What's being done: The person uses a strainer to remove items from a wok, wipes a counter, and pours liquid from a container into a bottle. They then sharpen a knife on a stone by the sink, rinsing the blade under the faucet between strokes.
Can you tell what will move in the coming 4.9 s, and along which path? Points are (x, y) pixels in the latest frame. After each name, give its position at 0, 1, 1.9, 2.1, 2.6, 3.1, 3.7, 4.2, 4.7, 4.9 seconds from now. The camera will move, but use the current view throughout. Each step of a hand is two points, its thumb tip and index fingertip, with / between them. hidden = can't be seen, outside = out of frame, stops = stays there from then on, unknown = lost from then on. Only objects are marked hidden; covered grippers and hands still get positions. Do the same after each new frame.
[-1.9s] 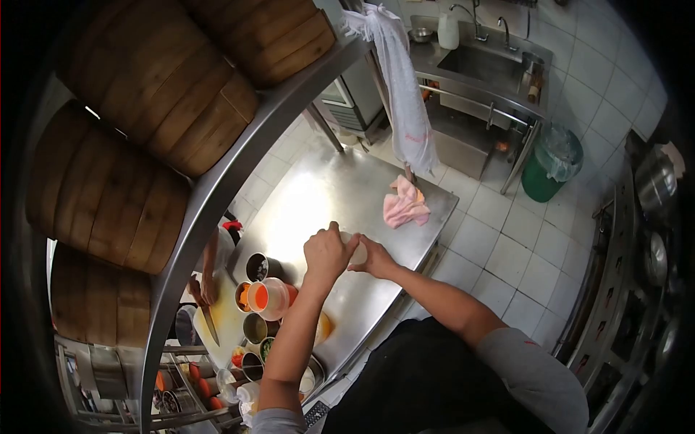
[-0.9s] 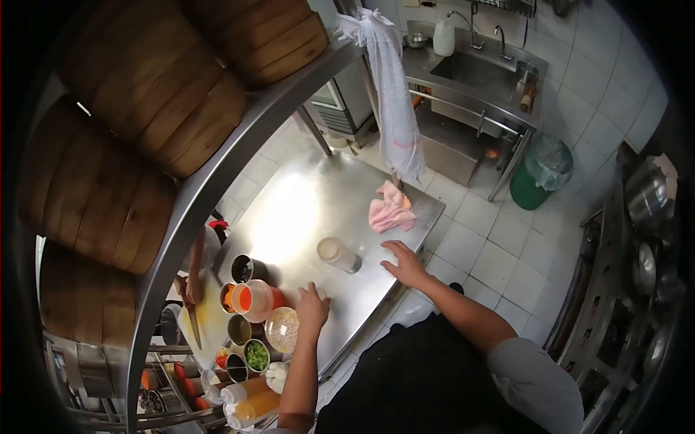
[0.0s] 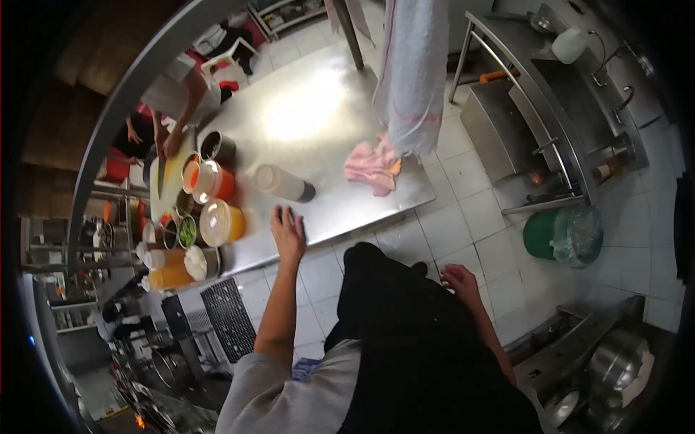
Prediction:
white squeeze bottle cap: hidden (416, 242) (401, 265) (396, 272) (294, 254) (265, 192) hidden hidden hidden hidden
right hand: (448, 273)/(447, 268) (398, 275)/(410, 268) unknown

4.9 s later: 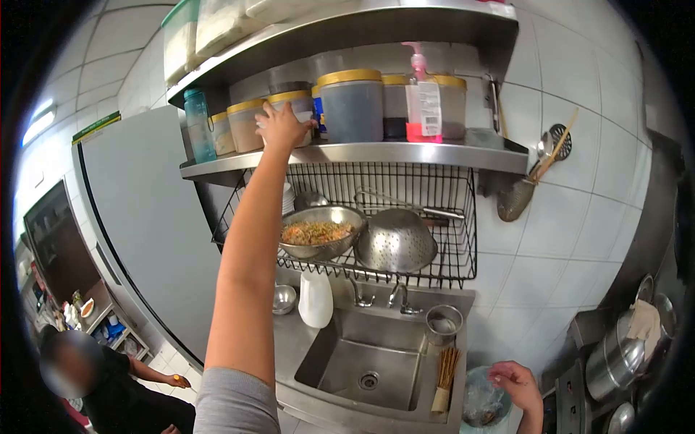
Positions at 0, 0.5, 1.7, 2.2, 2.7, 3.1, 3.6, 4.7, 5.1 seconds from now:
small white plastic tub: (298, 128) (278, 132) (239, 87) (249, 88) (243, 93) (243, 93) (243, 93) hidden hidden
large gray-blue container with yellow lid: (351, 106) (351, 106) (351, 106) (351, 106) (351, 106) (315, 103) (291, 117) hidden hidden
translucent container of dark sauce: (394, 111) (394, 111) (394, 111) (394, 111) (394, 111) (380, 109) (386, 109) (298, 363) outside
yellow screw lid: (394, 80) (394, 80) (394, 80) (394, 80) (394, 80) (368, 84) (375, 80) (268, 356) outside
left hand: (310, 123)/(288, 101) (284, 122)/(257, 123) (255, 86)/(217, 79) (263, 98)/(246, 88) (339, 95)/(328, 68) (316, 87)/(303, 79) (290, 103)/(268, 77) (311, 383)/(232, 333) unknown
right hand: (497, 379)/(495, 370) (423, 356)/(421, 343) (403, 378)/(402, 371) (396, 376)/(398, 366) (370, 185)/(379, 154) (366, 83)/(375, 69) (366, 92)/(384, 79) (344, 376)/(316, 281) outside

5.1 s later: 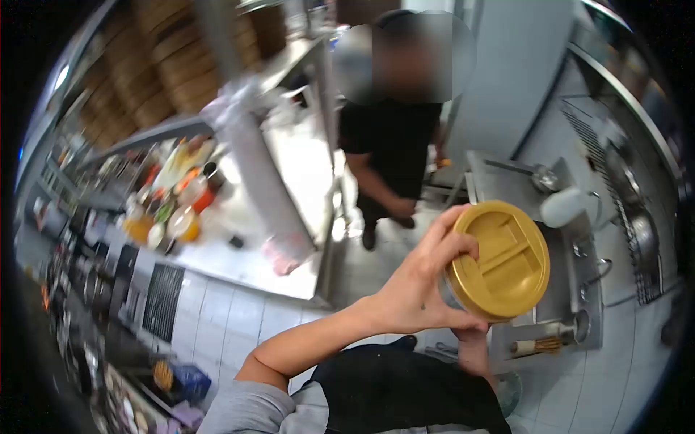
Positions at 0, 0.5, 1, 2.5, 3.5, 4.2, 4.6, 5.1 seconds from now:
translucent squeeze bottle: (226, 231) (226, 231) (226, 231) (226, 231) (228, 227) (227, 240) (230, 244) (232, 244)
translucent container of dark sauce: (478, 277) (272, 337) (248, 322) (255, 255) (264, 254) stops
yellow screw lid: (497, 260) (243, 320) (187, 299) (228, 173) (230, 203) stops
left hand: (477, 317)/(479, 254) (209, 373)/(193, 327) (174, 309)/(188, 300) (227, 171)/(230, 168) (214, 236)/(222, 213) (209, 244)/(214, 222) (212, 249)/(218, 227) (213, 249)/(219, 225)
right hand: (500, 322)/(470, 288) (297, 326)/(254, 316) (257, 295)/(236, 294) (241, 275)/(248, 247) (241, 271)/(261, 247) (239, 262)/(260, 245) (246, 265)/(268, 250) (235, 259)/(267, 243)

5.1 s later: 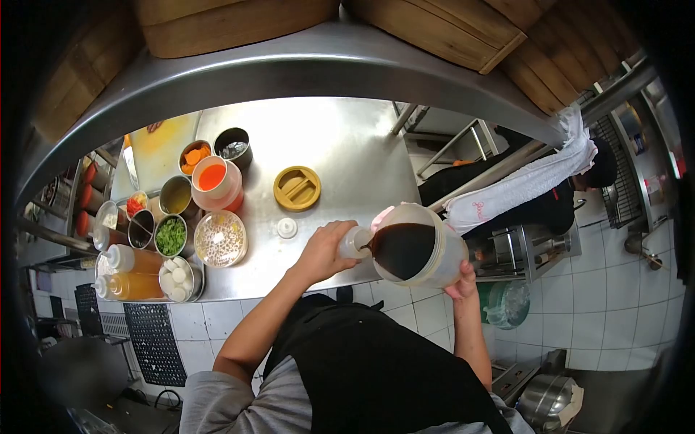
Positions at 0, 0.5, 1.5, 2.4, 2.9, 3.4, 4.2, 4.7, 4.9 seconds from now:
white squeeze bottle cap: (286, 228) (286, 228) (286, 228) (286, 228) (287, 227) (288, 227) (281, 219) (324, 186) (350, 228)
translucent container of dark sauce: (419, 245) (421, 243) hidden (419, 236) (419, 234) (420, 235) (414, 235) (422, 258) (422, 271)
left hand: (356, 262)/(356, 227) (356, 261)/(354, 226) (356, 259)/(354, 225) (324, 256)/(313, 215) (295, 243)/(279, 218) (297, 240)/(283, 216) (294, 229)/(278, 202) (338, 212)/(334, 172) (354, 247)/(359, 211)

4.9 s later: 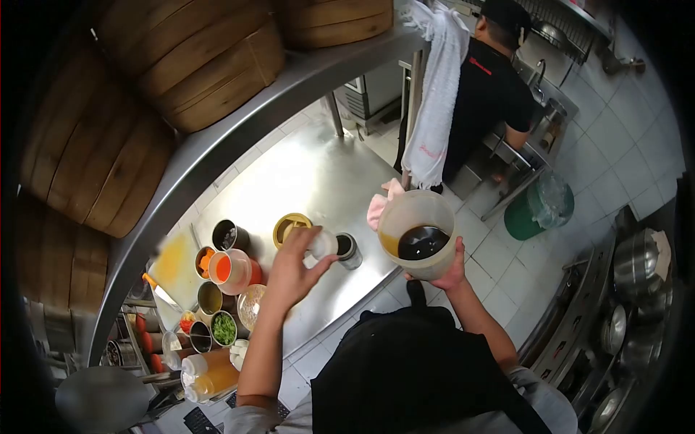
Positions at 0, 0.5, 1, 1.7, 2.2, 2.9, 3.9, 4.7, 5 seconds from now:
white squeeze bottle cap: (321, 244) (342, 244) stops
translucent container of dark sauce: (418, 234) (438, 241) (450, 244) (488, 261) (545, 244) (591, 178) outside outside hidden
yellow screw lid: (291, 229) (291, 229) (295, 233) (242, 216) (512, 219) (560, 172) hidden hidden hidden
left hand: (332, 256)/(317, 228) (355, 253)/(336, 230) (314, 229)/(303, 218) (274, 228)/(254, 205) (585, 260)/(592, 211) (603, 190)/(607, 156) unknown
right hand: (464, 235)/(420, 227) (480, 239)/(436, 233) (486, 242)/(448, 235) (525, 272)/(490, 252) (570, 254)/(542, 235) (595, 191)/(572, 174) (598, 35)/(577, 24) (580, 95)/(570, 91) (570, 104)/(559, 102)

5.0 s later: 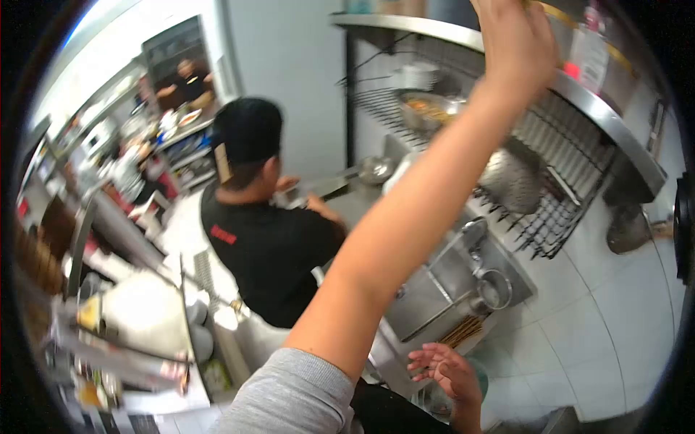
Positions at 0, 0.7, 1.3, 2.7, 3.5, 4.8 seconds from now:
left hand: (542, 14)/outside (144, 414)/(132, 406) (119, 387)/(114, 375) (120, 382)/(115, 378) (116, 383)/(111, 369) (127, 379)/(117, 372)
right hand: (439, 364)/(425, 347) outside/(251, 425) (132, 396)/(124, 370) unknown

